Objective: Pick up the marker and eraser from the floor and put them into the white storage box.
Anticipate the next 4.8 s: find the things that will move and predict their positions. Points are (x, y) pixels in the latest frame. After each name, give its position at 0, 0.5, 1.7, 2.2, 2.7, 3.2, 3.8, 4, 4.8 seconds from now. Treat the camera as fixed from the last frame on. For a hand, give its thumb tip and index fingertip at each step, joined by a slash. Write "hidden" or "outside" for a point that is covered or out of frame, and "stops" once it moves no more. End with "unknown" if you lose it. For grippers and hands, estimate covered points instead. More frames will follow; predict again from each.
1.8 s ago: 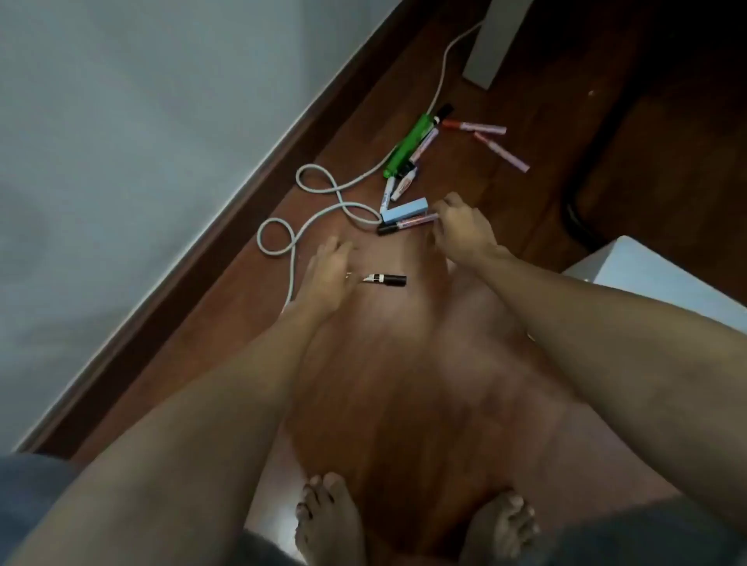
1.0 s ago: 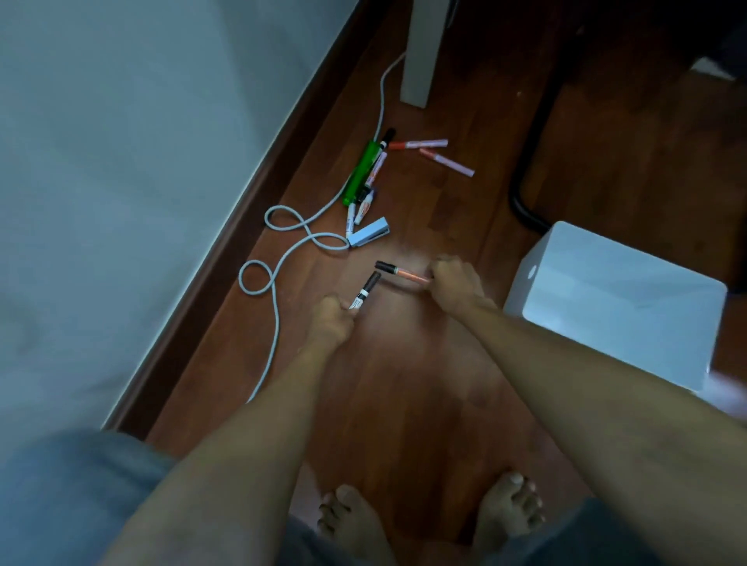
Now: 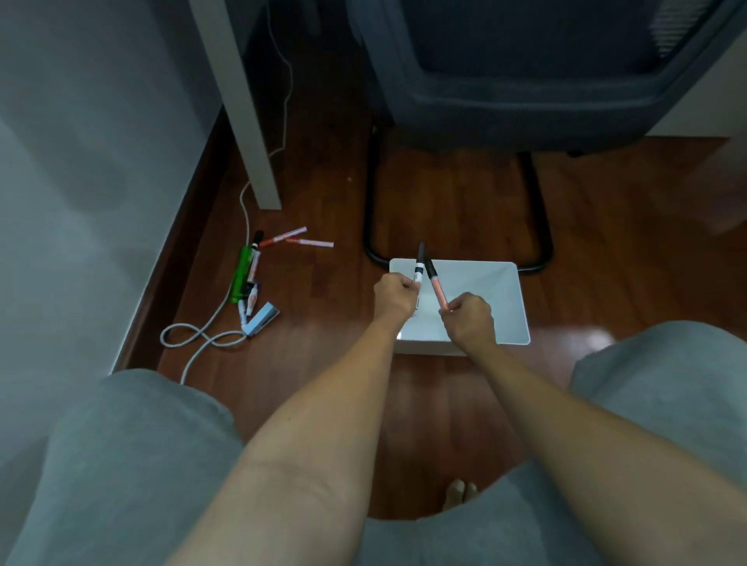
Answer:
white marker with black cap: (418, 271) (412, 313) stops
pink marker with black cap: (437, 286) (439, 330) stops
light blue stapler: (260, 319) (260, 319) (270, 310) (298, 274) (398, 270) (409, 323) stops
pink marker with red cap: (309, 242) (309, 242) (303, 253) (330, 227) (427, 255) (430, 317) stops
white correction pen: (251, 300) (251, 300) (251, 300) (251, 300) (251, 300) (251, 300) (251, 300) (251, 300) (281, 291)
left hand: (418, 284)/(417, 294) (357, 269)/(356, 272) (274, 309)/(261, 313) (304, 256)/(293, 268) (410, 254)/(397, 258) (421, 264)/(414, 268) (251, 272)/(249, 275) (233, 294)/(231, 297) (250, 299)/(247, 309)
right hand: (441, 312)/(449, 312) (395, 266)/(407, 264) (315, 254)/(317, 248) (337, 235)/(346, 233) (431, 268)/(440, 275) (436, 283)/(445, 295) (307, 258)/(318, 264) (280, 274)/(290, 277) (268, 286)/(286, 288)

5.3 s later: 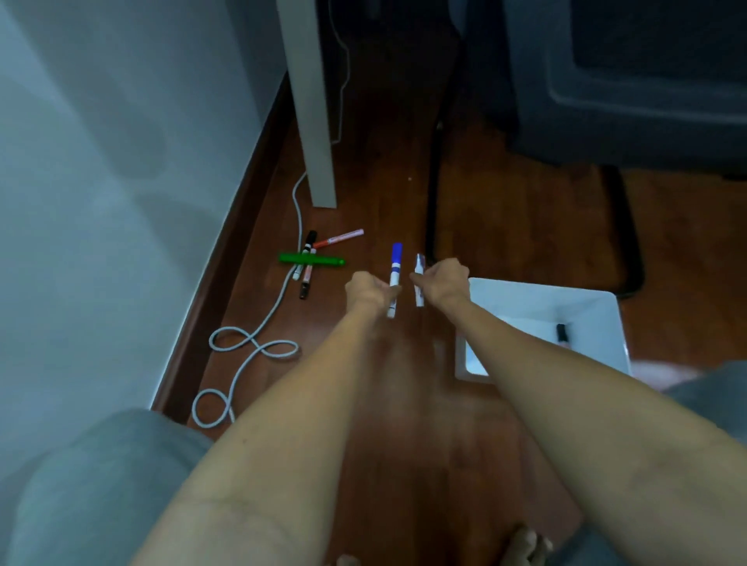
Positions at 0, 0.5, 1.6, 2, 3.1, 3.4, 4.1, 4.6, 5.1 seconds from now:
white marker with blue cap: (394, 279) (487, 305) hidden hidden (536, 372) stops
white correction pen: (419, 280) (502, 330) hidden hidden (520, 364) hidden hidden hidden hidden
green plastic ruler: (312, 259) (312, 259) (316, 260) (315, 265) (505, 268) (525, 315) (520, 350) stops
pink marker with black cap: (307, 275) (307, 275) (307, 275) (308, 267) (474, 259) (516, 306) (488, 344) stops
left hand: (402, 286)/(392, 293) (501, 315)/(484, 325) (304, 272)/(298, 280) (316, 279)/(307, 282) (478, 273)/(470, 276) (519, 323)/(510, 327) (420, 259)/(416, 271) (307, 251)/(302, 262) (313, 266)/(310, 274)
right hand: (408, 271)/(421, 285) (501, 316)/(516, 336) (341, 252)/(345, 247) (329, 264)/(331, 264) (517, 282)/(525, 282) (534, 330)/(542, 334) (480, 254)/(490, 262) (365, 228)/(371, 227) (347, 242)/(347, 234)

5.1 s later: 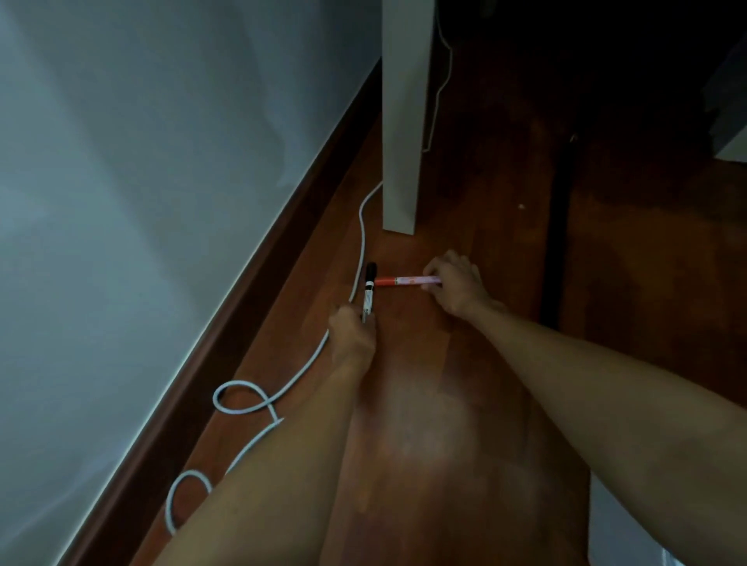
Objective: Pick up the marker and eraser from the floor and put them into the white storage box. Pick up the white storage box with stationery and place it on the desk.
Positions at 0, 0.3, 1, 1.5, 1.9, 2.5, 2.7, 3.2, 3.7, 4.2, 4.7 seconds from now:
white marker with black cap: (369, 292) (389, 295) (736, 395) outside outside stops
pink marker with red cap: (409, 280) (444, 281) outside (743, 478) outside stops
white storage box: (642, 525) (642, 525) (642, 525) (642, 525) (713, 514) (688, 500) (694, 512) hidden hidden hidden hidden
left hand: (371, 314)/(365, 325) (394, 320)/(391, 333) (681, 428)/(659, 423) outside (737, 456)/(711, 432) (682, 478)/(688, 476) (698, 492)/(707, 492) unknown
right hand: (424, 287)/(425, 276) (463, 292)/(468, 289) outside outside outside outside outside unknown

